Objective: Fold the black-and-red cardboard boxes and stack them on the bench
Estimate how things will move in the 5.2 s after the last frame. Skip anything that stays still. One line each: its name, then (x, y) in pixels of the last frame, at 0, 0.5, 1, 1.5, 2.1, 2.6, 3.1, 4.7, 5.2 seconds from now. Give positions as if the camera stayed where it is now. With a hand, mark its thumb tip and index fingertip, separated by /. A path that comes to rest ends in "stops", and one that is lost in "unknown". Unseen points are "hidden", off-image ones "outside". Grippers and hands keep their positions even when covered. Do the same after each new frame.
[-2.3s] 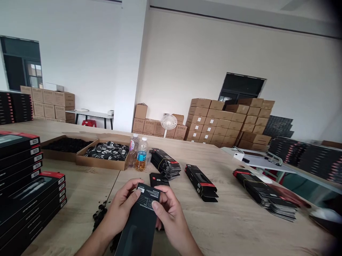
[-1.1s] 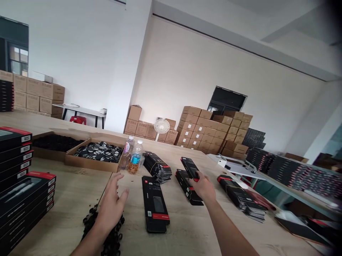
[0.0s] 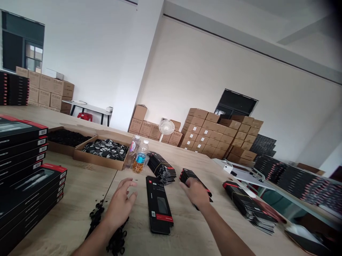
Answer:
black-and-red cardboard box: (159, 204) (167, 209) (139, 175) (133, 168) (142, 171) (150, 174) (155, 176) (147, 231) (145, 216)
right hand: (181, 182)/(185, 184) (168, 208)/(170, 212) (152, 187)/(146, 198) (131, 218)/(125, 220) (137, 223)/(132, 221) (143, 201)/(139, 205) (147, 203)/(142, 203) (165, 205)/(154, 212) (149, 198)/(143, 196)

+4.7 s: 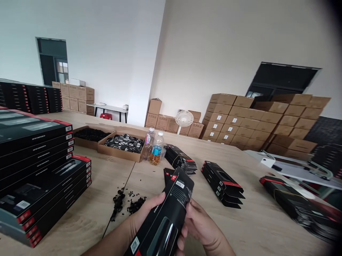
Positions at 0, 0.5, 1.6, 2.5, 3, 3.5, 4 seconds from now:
black-and-red cardboard box: (163, 220) (162, 205) (160, 223) (162, 230) (163, 229) (165, 206) (188, 168)
left hand: (163, 187)/(186, 232) (161, 181)/(163, 189) (162, 184)/(163, 185) (170, 202)/(175, 198) (166, 197)/(168, 187) (151, 172)/(147, 168) (143, 168)/(137, 163)
right hand: (183, 198)/(172, 203) (165, 189)/(160, 187) (173, 185)/(172, 195) (176, 189)/(176, 196) (175, 191)/(175, 198) (171, 191)/(173, 173) (190, 183)/(197, 168)

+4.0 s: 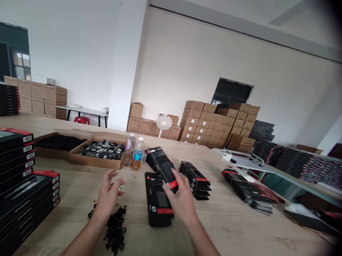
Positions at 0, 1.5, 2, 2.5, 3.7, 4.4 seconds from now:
black-and-red cardboard box: (165, 169) (194, 169) stops
black-and-red cardboard box: (158, 198) (159, 199) (153, 188) (128, 166) (135, 163) (141, 165)
left hand: (122, 174)/(116, 169) (128, 182)/(128, 177) (141, 192)/(145, 202) (130, 189)/(130, 183) (129, 188)/(134, 184) (131, 190)/(133, 193)
right hand: (167, 183)/(173, 168) (159, 203)/(165, 196) (158, 184)/(154, 190) (128, 230)/(124, 224) (133, 224)/(125, 221) (133, 223)/(131, 222)

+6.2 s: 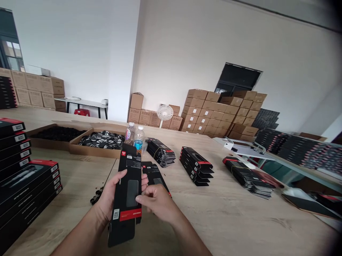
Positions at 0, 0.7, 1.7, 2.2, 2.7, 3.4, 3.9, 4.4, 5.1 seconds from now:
black-and-red cardboard box: (128, 193) (132, 211) (137, 202) (141, 211) (141, 219) (143, 225) (145, 223) (142, 217) (132, 171)
left hand: (130, 170)/(143, 174) (142, 184)/(151, 195) (134, 173)/(134, 178) (140, 176)/(137, 167) (143, 181)/(148, 182) (145, 189)/(147, 178) (147, 187)/(149, 177) (142, 177)/(144, 173) (116, 158)/(113, 154)
right hand: (137, 194)/(145, 203) (158, 173)/(157, 177) (143, 183)/(136, 184) (148, 179)/(149, 169) (153, 177)/(151, 174) (153, 183)/(156, 186) (154, 181)/(156, 186) (157, 175)/(148, 174) (145, 194)/(145, 167)

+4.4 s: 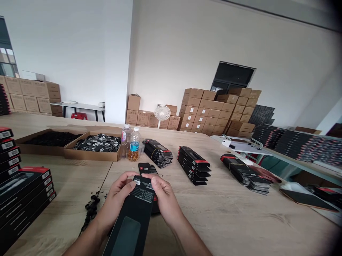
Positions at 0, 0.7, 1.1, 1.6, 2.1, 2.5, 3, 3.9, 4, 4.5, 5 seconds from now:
black-and-red cardboard box: (133, 222) (125, 174) (128, 174) (170, 151) (191, 152) stops
black-and-red cardboard box: (149, 172) (149, 172) (149, 172) (149, 172) (149, 172) (144, 188) (126, 190) (123, 164) (119, 158) (124, 159) (130, 160)
left hand: (136, 180)/(139, 175) (110, 161)/(107, 157) (110, 163)/(109, 157) (117, 167)/(115, 159) (121, 171)/(122, 164) (121, 173)/(124, 167) (130, 174)/(133, 186) (131, 186)/(135, 181) (129, 182)/(130, 176) (126, 182)/(128, 181) (131, 185)/(135, 188)
right hand: (151, 176)/(142, 176) (141, 197)/(140, 169) (146, 192)/(140, 171) (172, 167)/(178, 152) (194, 154)/(202, 148) (151, 195)/(161, 182) (158, 181)/(163, 191) (145, 181)/(142, 189) (138, 201)/(134, 202) (131, 214)/(122, 215) (136, 199)/(132, 200)

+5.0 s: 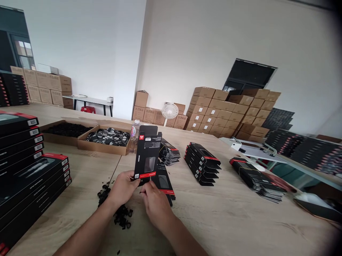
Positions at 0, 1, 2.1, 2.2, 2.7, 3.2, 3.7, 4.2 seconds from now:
black-and-red cardboard box: (148, 155) (148, 172) (151, 208) (154, 204) (148, 198) (147, 206) (147, 211) (145, 217)
left hand: (141, 179)/(145, 182) (150, 182)/(154, 178) (148, 175)/(165, 203) (153, 178)/(158, 196) (145, 171)/(145, 171) (148, 172)/(143, 164) (148, 175)/(149, 171) (150, 180)/(150, 183)
right hand: (145, 193)/(141, 193) (155, 175)/(153, 182) (163, 177)/(157, 182) (161, 175)/(158, 174) (151, 178)/(146, 177) (154, 177)/(155, 166) (161, 171)/(159, 177) (157, 177)/(158, 176)

